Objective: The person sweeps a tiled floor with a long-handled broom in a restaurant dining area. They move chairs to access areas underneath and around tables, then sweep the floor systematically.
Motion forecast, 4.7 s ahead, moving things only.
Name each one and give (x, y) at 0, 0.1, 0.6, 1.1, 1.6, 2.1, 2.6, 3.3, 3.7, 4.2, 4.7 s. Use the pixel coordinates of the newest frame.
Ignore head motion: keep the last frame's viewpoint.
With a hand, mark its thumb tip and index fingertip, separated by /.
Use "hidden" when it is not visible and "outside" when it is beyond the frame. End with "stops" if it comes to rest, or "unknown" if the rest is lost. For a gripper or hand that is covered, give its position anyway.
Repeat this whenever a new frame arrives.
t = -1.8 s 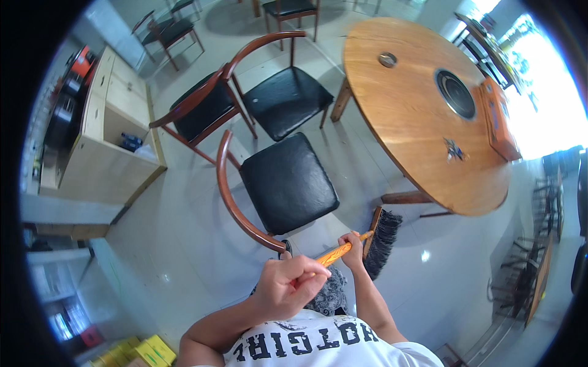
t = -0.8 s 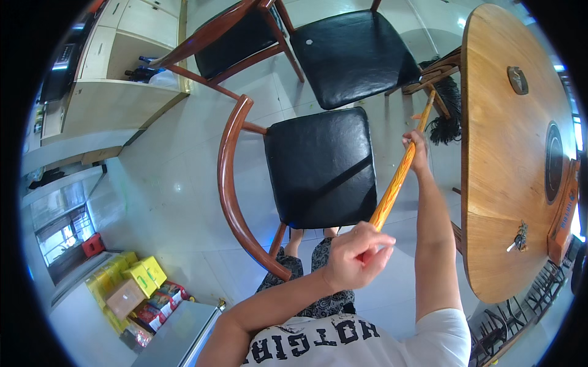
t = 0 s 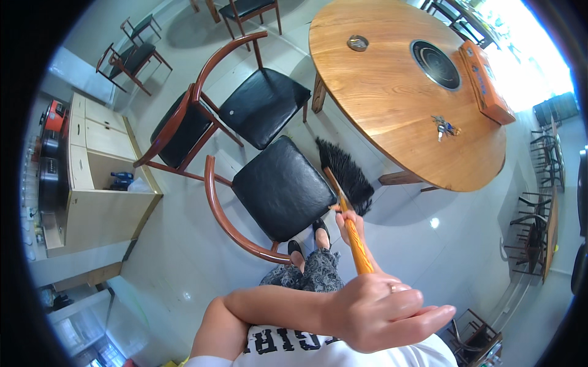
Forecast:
broom with orange handle and black bristles: (344, 204) (346, 226) (354, 315) (414, 205) (338, 155) (350, 224) (336, 284) (356, 285) (359, 288) (359, 307) (340, 319)
wooden chair with black seat: (277, 193) (277, 193) (277, 193) (277, 193) (277, 193) (277, 193) (277, 193) (328, 156) (349, 153) (356, 154) (356, 154)
left hand: (425, 318)/(443, 305) (445, 338)/(465, 328) (476, 297)/(498, 275) unknown
right hand: (336, 215)/(341, 219) (342, 233)/(346, 238) (353, 268)/(353, 271) (330, 195)/(337, 199) (317, 152)/(325, 155) (318, 225)/(324, 229) (323, 292)/(327, 292) (343, 286)/(343, 290) (349, 290)/(349, 293) (321, 282)/(320, 287) (320, 294)/(320, 295)

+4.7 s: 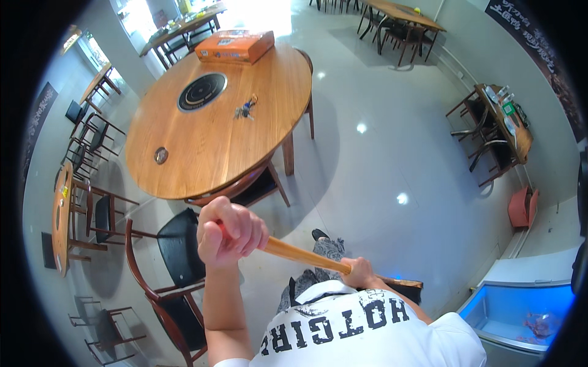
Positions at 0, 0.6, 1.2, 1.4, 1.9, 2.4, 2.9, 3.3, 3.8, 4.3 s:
broom with orange handle and black bristles: (338, 267) (376, 105) (331, 107) (338, 112) (353, 194) (298, 287) (222, 298) (243, 281) (239, 296) (236, 293)
wooden chair with black seat: (182, 321) (182, 321) (182, 321) (182, 321) (182, 321) (182, 321) (182, 321) (182, 321) (174, 324) (167, 340)
left hand: (203, 227)/(230, 235) (381, 117)/(362, 122) (375, 129)/(372, 126) (375, 137)/(376, 130) (364, 238)/(368, 228) outside/(289, 363) outside (148, 329)/(145, 318) (194, 336)/(188, 333) outside
right hand: (340, 269)/(342, 270) (352, 145)/(361, 147) (326, 141)/(326, 138) (333, 146)/(335, 142) (352, 207)/(352, 204) (301, 288)/(302, 286) (249, 310)/(246, 311) (232, 296)/(236, 295) (239, 307)/(238, 303) (239, 305)/(238, 300)

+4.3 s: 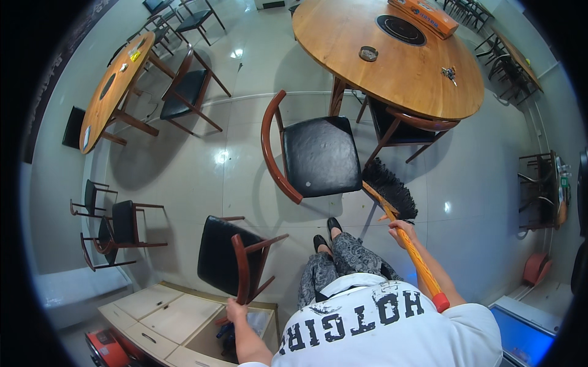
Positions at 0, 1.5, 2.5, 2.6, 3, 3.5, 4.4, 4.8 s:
broom with orange handle and black bristles: (392, 218) (336, 212) (266, 67) (277, 75) (283, 100) (281, 116) (282, 119) (338, 147)
wooden chair with black seat: (232, 260) (218, 249) stops
left hand: (246, 305)/(235, 300) (183, 179)/(171, 174) (191, 139)/(194, 151) (219, 143)/(219, 154) (254, 149)/(249, 158) (257, 132)/(238, 144) (87, 78)/(106, 103) (240, 66)/(227, 96)
right hand: (389, 232)/(391, 227) (321, 215)/(324, 214) (260, 112)/(258, 109) (271, 115)/(270, 112) (278, 130)/(282, 129) (271, 157)/(277, 157) (251, 140)/(256, 139) (304, 150)/(304, 149)

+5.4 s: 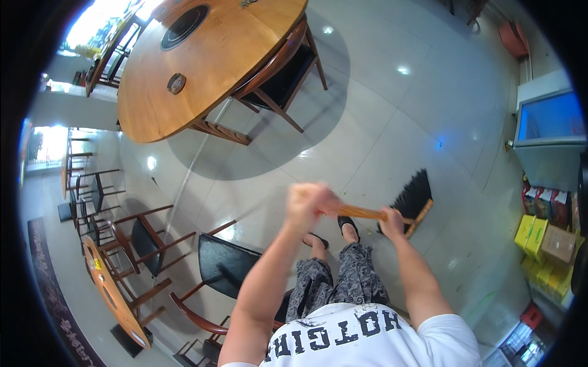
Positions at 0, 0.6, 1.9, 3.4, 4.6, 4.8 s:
broom with orange handle and black bristles: (379, 216) (315, 226) (176, 240) (344, 315) (157, 211) (152, 213)
left hand: (326, 182)/(326, 211) (228, 287)/(239, 298) (191, 303)/(198, 309) outside (154, 283)/(157, 286) (146, 281)/(151, 282)
right hand: (381, 217)/(382, 216) (326, 227)/(327, 226) (209, 232)/(206, 232) (348, 280)/(345, 279) (195, 217)/(194, 213) (192, 216)/(191, 213)

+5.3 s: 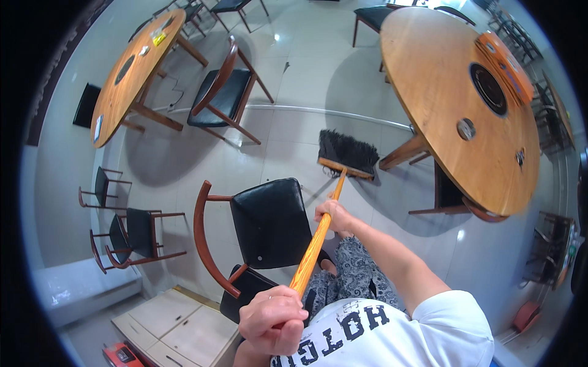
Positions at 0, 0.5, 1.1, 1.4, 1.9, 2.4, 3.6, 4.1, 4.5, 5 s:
broom with orange handle and black bristles: (334, 196) (385, 309) (417, 288) (407, 224) (298, 82) outside (342, 59) (347, 43) (384, 68) (360, 50)
left hand: (302, 316)/(301, 314) (383, 317)/(384, 319) (426, 271)/(432, 271) (415, 222)/(425, 217) outside/(216, 11) unknown
right hand: (319, 221)/(320, 218) (363, 300)/(364, 298) (398, 281)/(399, 283) (373, 238)/(373, 234) (302, 142)/(300, 142) (289, 57)/(291, 53) (341, 92)/(340, 92) (339, 68)/(342, 66) (393, 88)/(396, 83) (364, 76)/(368, 75)

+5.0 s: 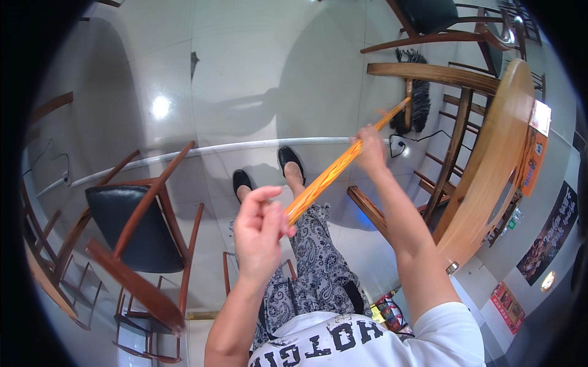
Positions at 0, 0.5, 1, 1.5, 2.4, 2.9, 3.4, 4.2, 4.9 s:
broom with orange handle and black bristles: (369, 136) (353, 201) outside (404, 299) (369, 300) (338, 300) (352, 305) (351, 296) (350, 297)
wooden chair with black seat: (138, 234) (138, 234) (138, 234) (138, 234) (138, 234) (138, 234) (148, 216) (312, 168) (411, 207)
left hand: (275, 204)/(278, 190) outside/(190, 363) unknown
right hand: (351, 139)/(359, 139) (289, 183)/(301, 185) (173, 317)/(186, 313) (298, 287)/(288, 283) (340, 278)/(341, 273) (335, 297)/(334, 296) (345, 304)/(346, 306) (344, 294)/(347, 295) (339, 298)/(341, 299)

